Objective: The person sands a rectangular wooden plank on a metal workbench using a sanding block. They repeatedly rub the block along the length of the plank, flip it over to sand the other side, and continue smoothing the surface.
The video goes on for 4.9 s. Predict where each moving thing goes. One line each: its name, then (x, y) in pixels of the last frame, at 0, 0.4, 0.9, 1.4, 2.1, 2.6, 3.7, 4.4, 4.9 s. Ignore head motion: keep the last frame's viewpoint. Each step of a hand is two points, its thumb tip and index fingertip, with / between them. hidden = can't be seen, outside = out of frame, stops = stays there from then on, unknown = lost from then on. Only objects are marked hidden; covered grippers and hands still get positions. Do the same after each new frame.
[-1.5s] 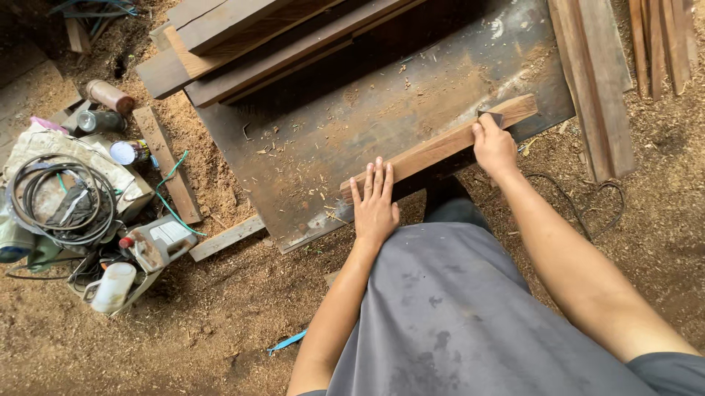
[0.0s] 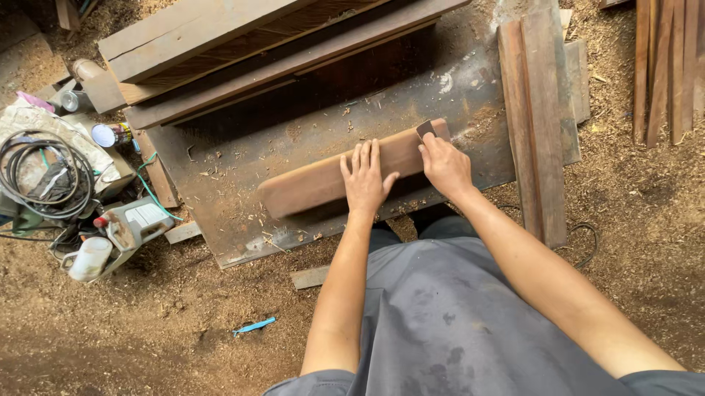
rectangular wooden plank: (355, 169) (358, 168) (372, 183) (371, 182) (367, 178) (378, 176) (363, 183) stops
dark sanding block: (426, 131) (425, 132) (432, 149) (416, 156) (424, 151) (446, 156) (396, 159) (376, 177) (400, 159)
left hand: (398, 175)/(374, 139) (391, 183)/(384, 134) (399, 198)/(397, 152) (398, 195)/(397, 150) (416, 189)/(411, 150) (408, 199)/(397, 165) (344, 218)/(330, 190) (322, 220)/(315, 196) (325, 220)/(314, 195)
right hand: (421, 146)/(427, 146) (418, 146)/(429, 139) (412, 159)/(417, 155) (409, 164)/(413, 158) (425, 167)/(423, 161) (445, 169)/(445, 165) (389, 172)/(393, 165) (375, 187)/(380, 184) (385, 166)/(390, 165)

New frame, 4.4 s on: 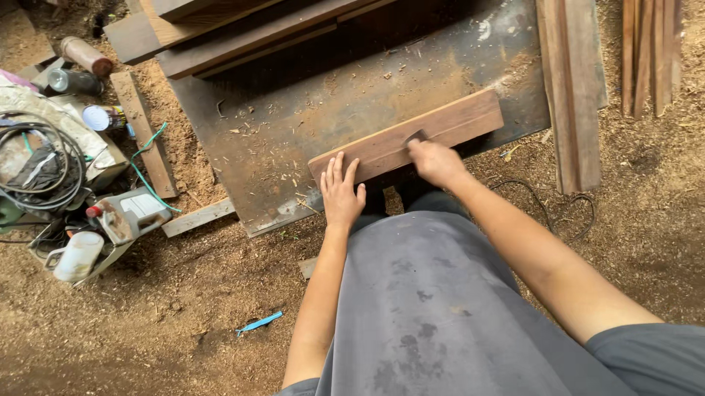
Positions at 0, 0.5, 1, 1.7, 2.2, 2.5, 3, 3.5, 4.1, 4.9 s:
rectangular wooden plank: (408, 140) (406, 139) (403, 146) (402, 142) (397, 144) (395, 147) (393, 146) (394, 148) (391, 147) (386, 145)
dark sanding block: (416, 140) (441, 120) (448, 119) (380, 146) (362, 148) (351, 158) (328, 168) (326, 174) (340, 156) (312, 169)
left hand: (361, 186)/(356, 160) (365, 186)/(355, 159) (378, 192)/(370, 155) (352, 187)/(340, 163) (347, 191)/(334, 165) (343, 194)/(330, 168) (326, 195)/(308, 179) (331, 204)/(317, 182) (334, 204)/(322, 181) (324, 199)/(305, 183)
right hand: (416, 149)/(418, 148) (426, 128)/(429, 128) (430, 124)/(432, 125) (376, 156)/(380, 151) (358, 158)/(361, 151) (350, 167)/(351, 160) (340, 182)/(332, 176) (344, 181)/(332, 179) (351, 169)/(345, 166) (324, 186)/(313, 180)

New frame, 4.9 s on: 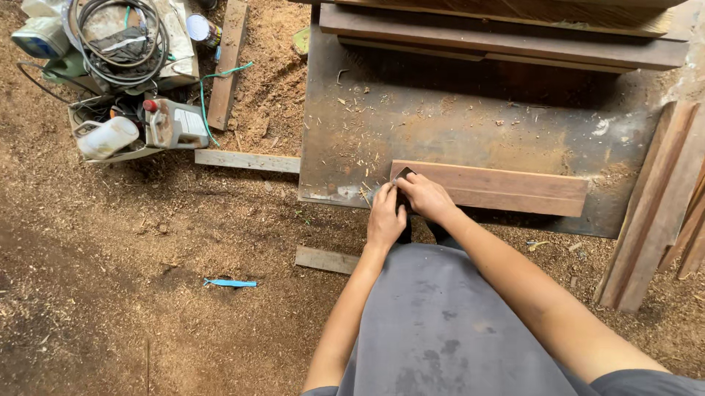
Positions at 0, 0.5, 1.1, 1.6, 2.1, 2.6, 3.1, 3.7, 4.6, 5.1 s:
dark sanding block: (404, 175) (400, 174) (396, 189) (399, 164) (403, 186) (435, 169) (437, 188) (468, 179) (479, 197) (493, 172)
left hand: (402, 206)/(394, 183) (395, 209)/(390, 182) (393, 210)/(390, 188) (393, 207)/(389, 197) (398, 204)/(394, 194) (407, 213)/(408, 188) (414, 215)/(423, 182) (420, 215)/(432, 179) (433, 213)/(440, 179) (426, 210)/(438, 176)
right hand: (406, 195)/(399, 185) (408, 195)/(398, 185) (407, 205)/(395, 193) (404, 186)/(394, 177) (411, 201)/(401, 193) (439, 191)/(429, 181) (447, 204)/(435, 193) (469, 200)/(460, 188) (483, 215)/(473, 204) (494, 192)/(485, 182)

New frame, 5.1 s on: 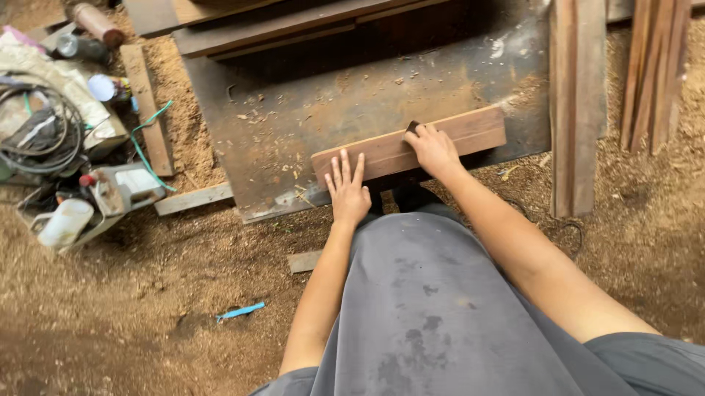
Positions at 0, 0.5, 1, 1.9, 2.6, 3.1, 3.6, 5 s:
dark sanding block: (414, 129) (411, 127) (419, 148) (455, 128) (481, 130) (513, 100) (481, 136) (471, 110)
left hand: (364, 189)/(361, 153) (367, 194)/(359, 156) (374, 193)/(370, 154) (415, 186)/(421, 148) (440, 177)/(432, 138) (443, 175)/(437, 139) (442, 176)/(436, 139) (419, 171)/(422, 147)
right hand: (422, 148)/(411, 141) (419, 147)/(407, 141) (421, 162)/(412, 153) (462, 147)/(453, 139) (487, 143)/(478, 136) (504, 122)/(499, 120) (489, 145)/(482, 140) (458, 127)/(459, 129)

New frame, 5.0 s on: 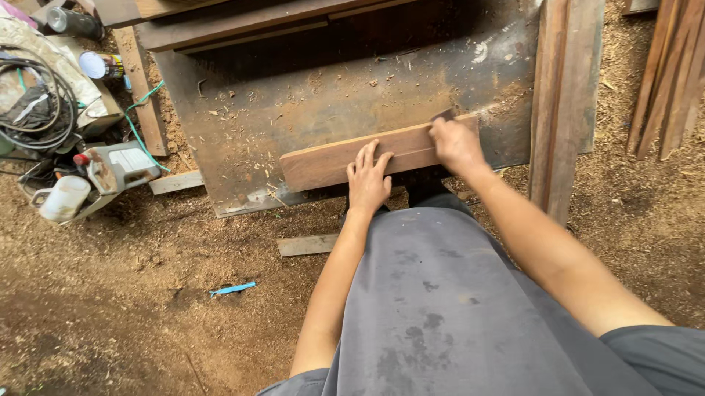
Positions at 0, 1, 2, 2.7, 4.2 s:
rectangular wooden plank: (380, 154) (380, 151) (375, 155) (371, 156) (356, 161)
dark sanding block: (443, 118) (399, 146) (400, 133) (369, 139) (299, 158)
left hand: (386, 179)/(389, 155) (348, 182)/(348, 158) (335, 183)/(328, 159) (327, 185)/(321, 165) (281, 197)/(269, 175)
right hand: (428, 135)/(429, 136) (398, 163)/(401, 159) (392, 152)/(395, 147) (371, 154)/(372, 154) (295, 170)/(298, 157)

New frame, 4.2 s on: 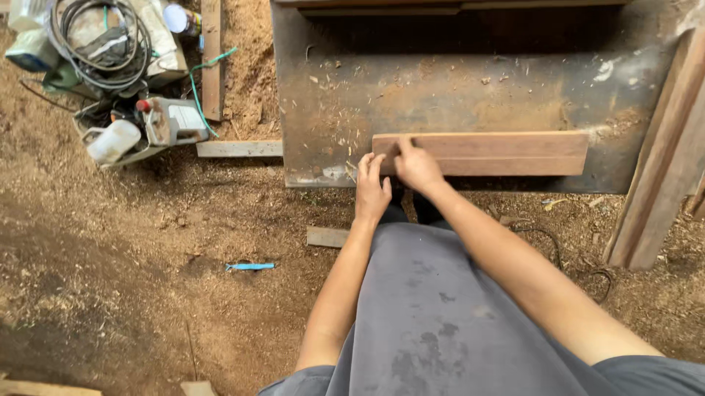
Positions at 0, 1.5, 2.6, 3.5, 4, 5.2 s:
rectangular wooden plank: (479, 154) (499, 146) (511, 125) (460, 153) (456, 170) (441, 179)
dark sanding block: (407, 144) (401, 148) (483, 105) (474, 142) (503, 157) (514, 167)
left hand: (386, 178)/(382, 155) (387, 166)/(394, 132) (426, 152)/(424, 108) (424, 169)/(433, 138) (462, 185)/(477, 156) (478, 189)/(495, 160)
right hand: (400, 155)/(404, 143) (394, 165)/(393, 152) (468, 118)/(474, 100) (459, 160)/(468, 132) (488, 172)/(496, 144) (504, 179)/(514, 153)

